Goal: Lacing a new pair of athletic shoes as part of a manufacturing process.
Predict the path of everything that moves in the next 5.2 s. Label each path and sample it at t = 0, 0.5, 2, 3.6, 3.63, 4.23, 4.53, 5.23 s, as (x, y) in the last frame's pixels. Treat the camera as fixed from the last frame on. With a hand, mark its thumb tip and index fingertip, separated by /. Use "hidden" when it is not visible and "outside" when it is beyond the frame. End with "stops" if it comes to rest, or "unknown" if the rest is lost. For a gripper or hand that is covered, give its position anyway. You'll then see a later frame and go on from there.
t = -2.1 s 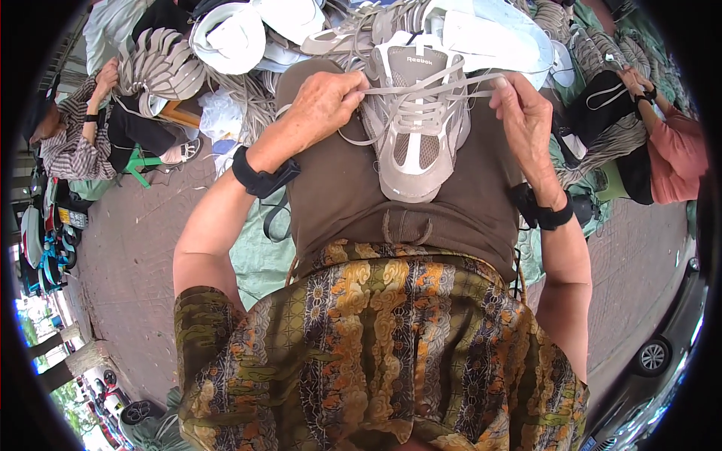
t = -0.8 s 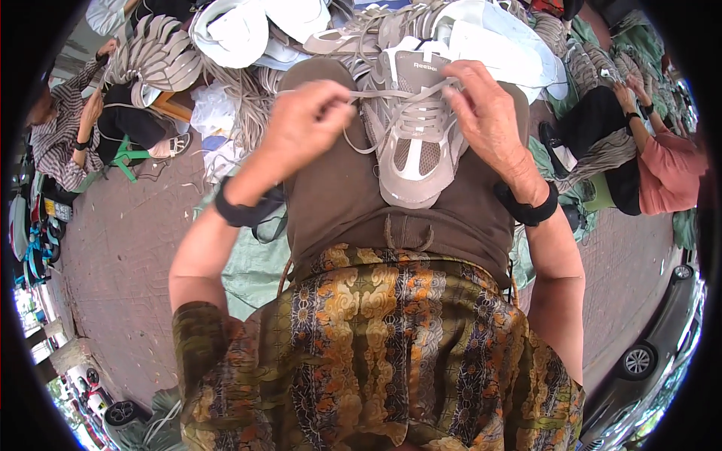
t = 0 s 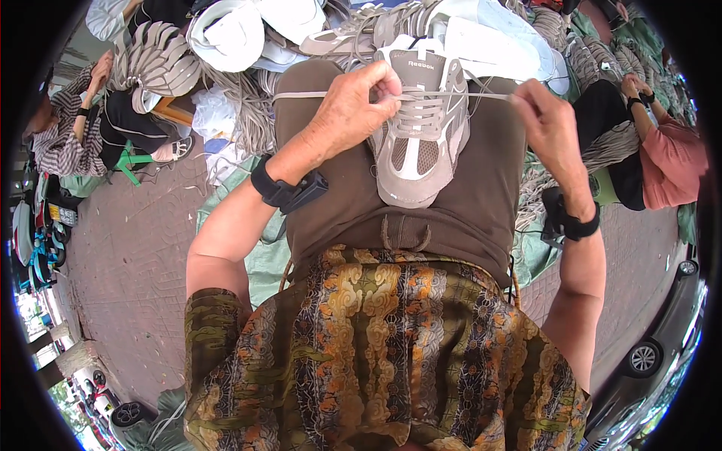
flat grey shoelace: (419, 109) (425, 112) (406, 109) (428, 111) (428, 111) (432, 114) (438, 111) (436, 100)
left hand: (395, 102)/(393, 91) (402, 106)/(408, 93) (174, 27)/outside (419, 111)/(419, 116) (416, 111)/(415, 119) (433, 114)/(436, 110) (432, 111)/(435, 111) (432, 90)/(439, 82)
right hand: (517, 98)/(522, 101) (630, 154)/(631, 144) outside/(238, 40) (446, 124)/(441, 140) (447, 128)/(443, 144) (434, 124)/(426, 127) (443, 122)/(438, 127) (448, 104)/(449, 100)

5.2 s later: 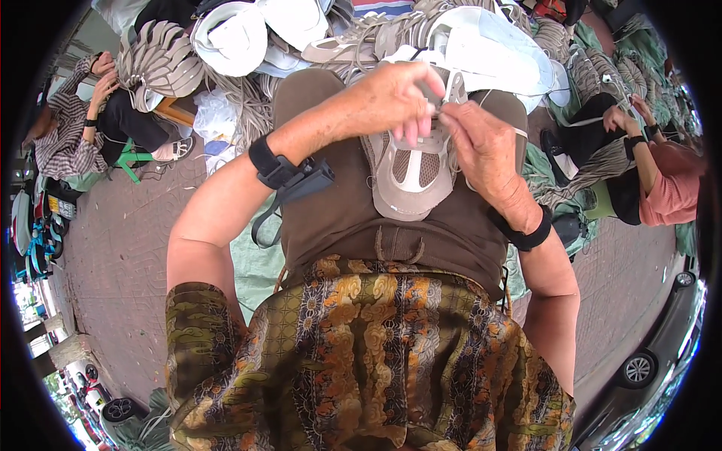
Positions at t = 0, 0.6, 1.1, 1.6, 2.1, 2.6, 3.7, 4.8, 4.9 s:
flat grey shoelace: (433, 115) (418, 121) (412, 125) (413, 125) (411, 126) (410, 124) (409, 126) (417, 129) (418, 129)
left hand: (429, 105)/(437, 97) (407, 76)/(414, 57) (409, 81)/(418, 60) (405, 71)/(416, 63) (406, 72)/(416, 63) (407, 84)/(419, 59) (388, 103)/(392, 100) (407, 102)/(405, 93) (409, 103)/(407, 91)
right hand: (445, 120)/(447, 116) (454, 112)/(450, 106) (444, 114)/(439, 106) (444, 113)/(439, 106) (435, 112)/(434, 111) (432, 106)/(438, 104) (431, 104)/(428, 95) (428, 100)/(426, 93) (428, 99)/(426, 92)

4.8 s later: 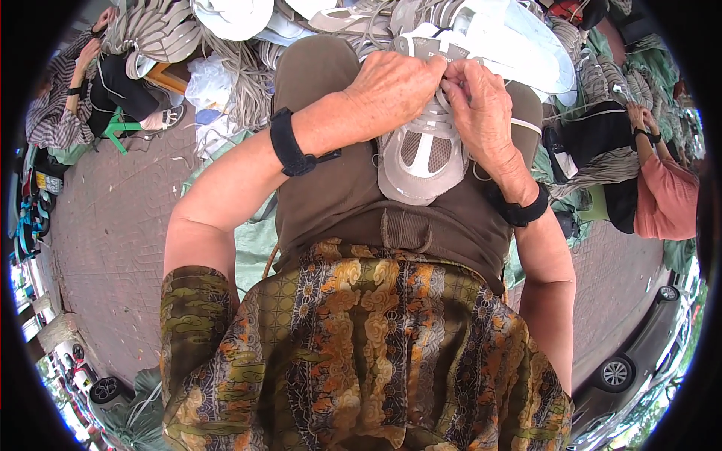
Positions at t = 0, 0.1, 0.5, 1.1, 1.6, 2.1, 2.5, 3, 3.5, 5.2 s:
grey and white Reebok shoe upper: (428, 124) (428, 125) (431, 119) (434, 125) (428, 123) (430, 121) (430, 121) (425, 120) (427, 121) (444, 131)
flat grey shoelace: (434, 110) (435, 111) (431, 103) (428, 99) (431, 100) (433, 102) (433, 104) (431, 105) (432, 103) (449, 110)
left hand: (427, 82)/(425, 71) (428, 82)/(427, 70) (374, 75)/(384, 62) (167, 147)/(161, 146) (194, 158)/(190, 154) (328, 94)/(330, 84) (349, 99)/(356, 93) (355, 92)/(355, 97) (332, 22)/(347, 19) (403, 81)/(418, 57)
right hand: (450, 82)/(449, 75) (450, 81)/(449, 73) (471, 88)/(469, 80) (447, 70)/(446, 74) (481, 86)/(481, 79) (468, 83)/(472, 81) (462, 92)/(466, 90) (460, 94)/(462, 93) (462, 89)/(468, 87) (619, 113)/(605, 103)

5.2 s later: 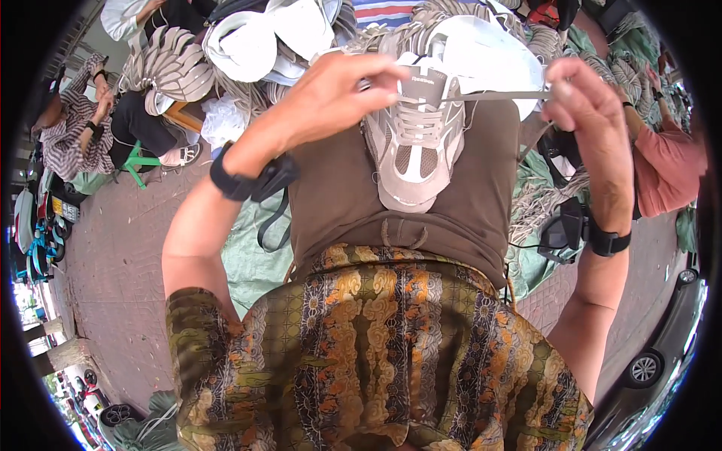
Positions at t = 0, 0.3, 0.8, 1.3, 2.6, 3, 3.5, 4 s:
flat grey shoelace: (419, 117) (439, 127) (436, 131) (431, 129) (422, 121) stops
left hand: (382, 101)/(392, 82) (629, 95)/(622, 73) (385, 42)/(395, 45) (460, 77)/(483, 45) (408, 100)/(397, 102) (407, 99)/(401, 98) (413, 102)/(404, 95) (416, 104)/(414, 99)
right hand: (557, 83)/(543, 79) (646, 65)/(622, 46) (648, 117)/(637, 91) (450, 79)/(443, 74) (450, 103)/(447, 106) (448, 103)/(446, 105) (443, 108)/(441, 109) (435, 104)/(439, 99)

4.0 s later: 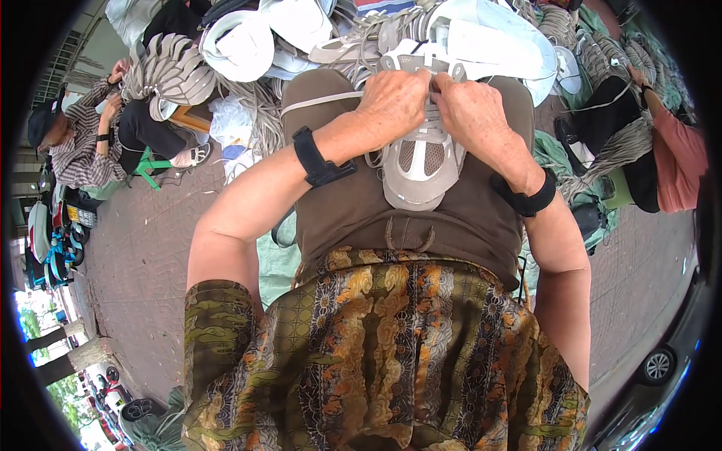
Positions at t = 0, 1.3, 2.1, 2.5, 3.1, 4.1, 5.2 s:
left hand: (417, 94)/(415, 89) (413, 92)/(412, 89) (434, 95)/(436, 95) (423, 93)/(427, 93) (399, 63)/(407, 59) (406, 97)/(411, 92) (397, 81)/(397, 76)
right hand: (438, 94)/(442, 88) (436, 97)/(441, 93) (620, 195)/(622, 197) (542, 140)/(542, 128) (491, 128)/(492, 121) (517, 127)/(517, 135) (536, 129)/(534, 136)

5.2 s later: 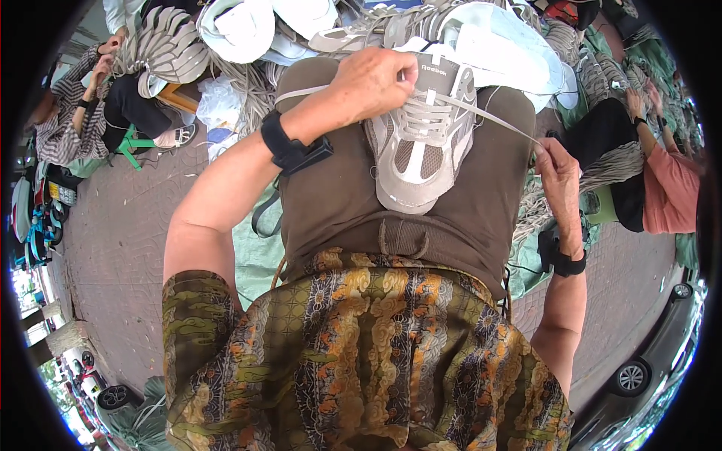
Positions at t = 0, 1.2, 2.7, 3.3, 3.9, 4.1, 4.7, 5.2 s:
left hand: (406, 80)/(406, 74) (413, 96)/(405, 93) (417, 86)/(419, 80) (415, 117)/(422, 112) (413, 101)/(411, 91) (416, 97)/(413, 91) (418, 105)/(418, 96) (412, 126)/(420, 118)
right hand: (538, 145)/(534, 152) (528, 144)/(525, 152) (546, 87)/(545, 84) (584, 146)/(582, 131) (492, 115)/(490, 111) (477, 104)/(477, 118) (468, 105)/(468, 110) (492, 142)/(484, 126)

